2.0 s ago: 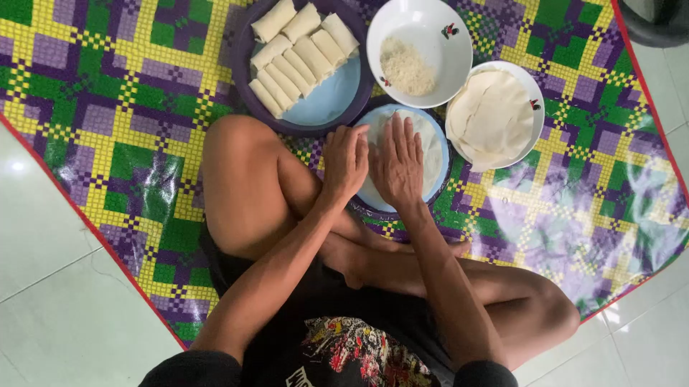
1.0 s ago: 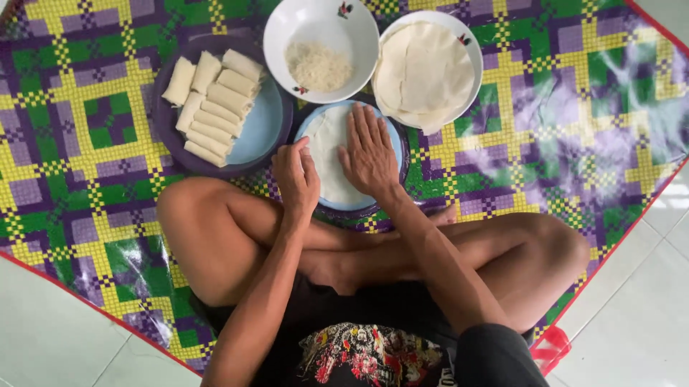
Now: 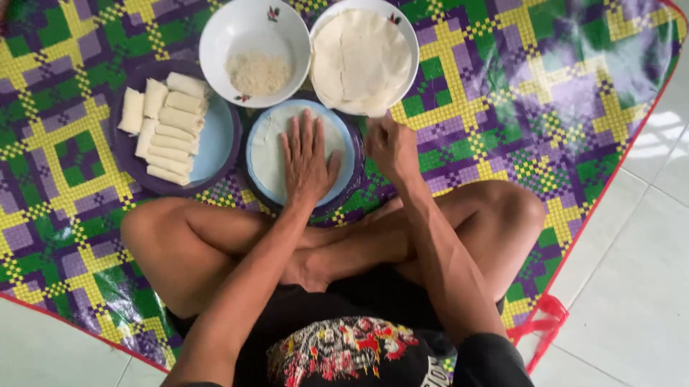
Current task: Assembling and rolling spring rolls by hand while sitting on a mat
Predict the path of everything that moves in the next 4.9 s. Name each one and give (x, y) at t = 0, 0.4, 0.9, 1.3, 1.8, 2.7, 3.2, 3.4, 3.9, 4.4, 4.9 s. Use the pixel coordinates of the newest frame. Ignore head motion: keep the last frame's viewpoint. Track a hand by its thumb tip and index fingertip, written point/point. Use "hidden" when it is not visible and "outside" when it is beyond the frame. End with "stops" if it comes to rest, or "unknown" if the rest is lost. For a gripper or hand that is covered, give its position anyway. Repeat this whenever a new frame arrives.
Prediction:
left hand: (337, 151)/(319, 118) (334, 152)/(327, 121) (281, 150)/(257, 122) (272, 149)/(248, 128) (278, 149)/(250, 127) (295, 150)/(274, 120) (311, 160)/(300, 128) (284, 154)/(266, 123) (283, 152)/(264, 123) (276, 150)/(259, 121) (289, 153)/(273, 123)
right hand: (372, 124)/(365, 142) (343, 147)/(354, 135) (330, 142)/(337, 128) (284, 153)/(285, 119) (283, 149)/(282, 114) (334, 147)/(327, 118) (341, 160)/(332, 131) (323, 157)/(316, 125) (286, 155)/(285, 120) (301, 150)/(297, 116) (290, 154)/(291, 120)

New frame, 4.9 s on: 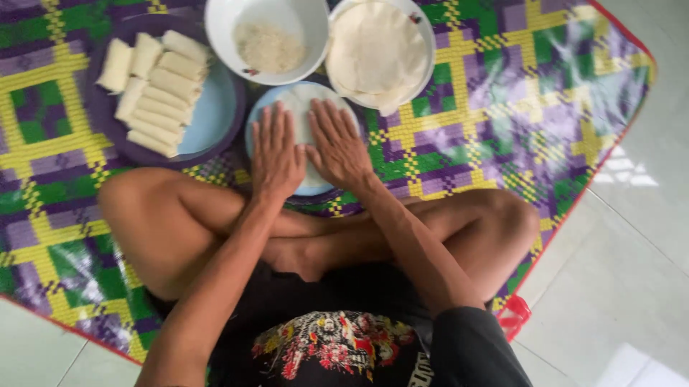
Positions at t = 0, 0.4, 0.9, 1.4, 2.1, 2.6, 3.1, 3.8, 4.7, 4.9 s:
portion of pale shredded filling: hidden hidden hidden hidden hidden hidden (283, 63) (283, 66) (305, 156) (309, 161)
left hand: (302, 144)/(289, 111) (302, 145)/(286, 114) (296, 139)/(274, 109) (298, 139)/(283, 111) (276, 100)/(276, 98) (290, 69)/(283, 51) (274, 60)/(276, 46) (276, 61)/(281, 54) (303, 154)/(307, 133) (299, 160)/(304, 133)
right hand: (305, 145)/(310, 109) (306, 147)/(308, 112) (307, 146)/(310, 112) (306, 144)/(310, 110) (309, 100)/(307, 86) (288, 75)/(277, 47) (291, 66)/(286, 57) (287, 66)/(281, 59) (312, 152)/(299, 151) (323, 155)/(306, 152)

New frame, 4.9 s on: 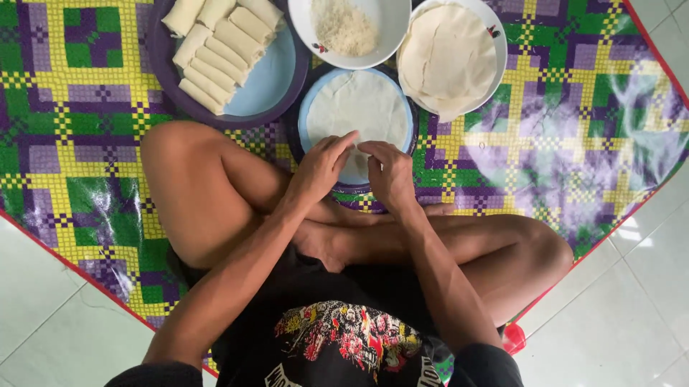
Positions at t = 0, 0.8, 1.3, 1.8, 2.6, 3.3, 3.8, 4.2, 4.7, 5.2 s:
left hand: (346, 152)/(360, 127) (339, 113)/(356, 88) (334, 66)/(341, 49) (353, 59)/(355, 48) (349, 152)/(348, 153) (356, 152)/(350, 139) (363, 150)/(363, 147) (346, 154)/(344, 147) (325, 131)/(334, 115) (350, 152)/(347, 146)
right hand: (374, 153)/(358, 146) (365, 107)/(362, 101) (345, 59)/(341, 57) (366, 62)/(360, 56) (362, 152)/(354, 148) (371, 157)/(367, 145) (388, 144)/(378, 137) (357, 149)/(349, 145) (342, 150)/(341, 146) (359, 153)/(355, 150)

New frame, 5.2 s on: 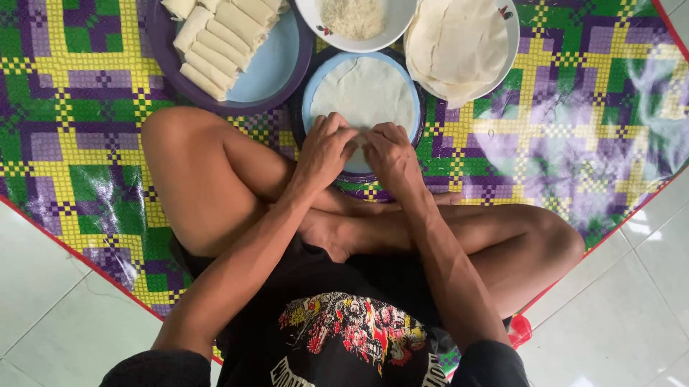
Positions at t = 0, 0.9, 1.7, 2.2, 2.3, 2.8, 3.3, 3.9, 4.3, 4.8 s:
portion of pale shredded filling: hidden (363, 114) (363, 114) (369, 134) (363, 131) (358, 137) (365, 131) (377, 136) (366, 133) (353, 132)
left hand: (357, 144)/(355, 137) (349, 36)/(353, 20) (376, 37)/(373, 38) (363, 139)/(360, 117) (360, 138)/(360, 125) (362, 139)/(354, 131) (369, 135)/(360, 104) (374, 139)/(372, 123) (359, 134)/(356, 120) (336, 118)/(342, 105)
right hand: (367, 145)/(363, 141) (361, 39)/(362, 22) (384, 40)/(384, 36) (381, 126)/(368, 119) (371, 132)/(364, 122) (366, 133)/(360, 124) (383, 120)/(370, 109) (396, 127)/(382, 113) (374, 127)/(368, 128) (357, 139)/(358, 140)

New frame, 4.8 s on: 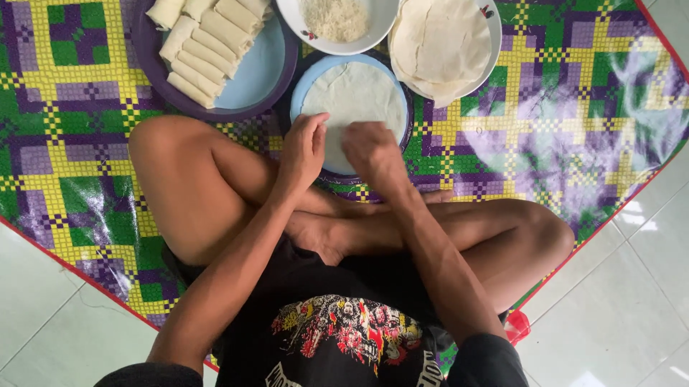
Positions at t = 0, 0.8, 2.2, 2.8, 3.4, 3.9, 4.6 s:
portion of pale shredded filling: (337, 143) (354, 147) (342, 147) (350, 140) (344, 145) (344, 145) (350, 142)
left hand: (324, 127)/(329, 113) (352, 141)/(348, 142) (331, 128)/(338, 116) (344, 137)/(342, 132) (328, 58)/(328, 49) (316, 42)/(322, 34) (346, 136)/(351, 130)
right hand: (345, 147)/(345, 149) (368, 140)/(360, 141) (351, 147)/(346, 143) (368, 137)/(358, 134) (363, 76)/(360, 62) (360, 39)/(352, 54) (365, 135)/(355, 129)

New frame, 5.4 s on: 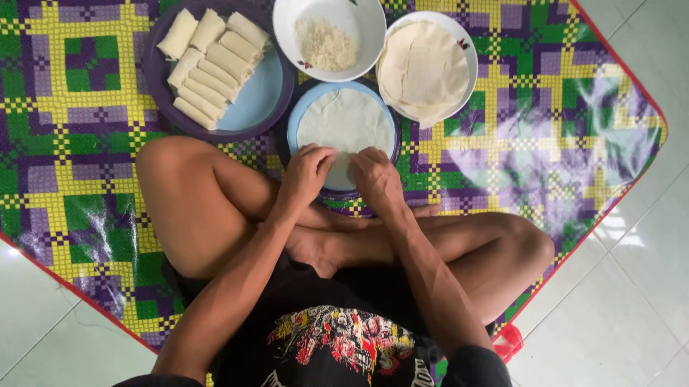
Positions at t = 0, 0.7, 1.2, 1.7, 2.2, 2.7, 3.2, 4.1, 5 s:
left hand: (336, 158)/(338, 152) (303, 76)/(305, 48) (304, 69)/(307, 49) (341, 144)/(343, 146) (337, 159)/(333, 155) (354, 157)/(348, 157) (334, 166)/(331, 152) (333, 159)/(336, 150) (334, 181)/(338, 176)
right hand: (355, 159)/(347, 161) (327, 81)/(319, 62) (327, 62)/(326, 60) (349, 145)/(342, 143) (350, 157)/(345, 152) (361, 158)/(354, 154) (349, 156)/(346, 156) (345, 156)/(343, 159) (365, 141)/(360, 142)

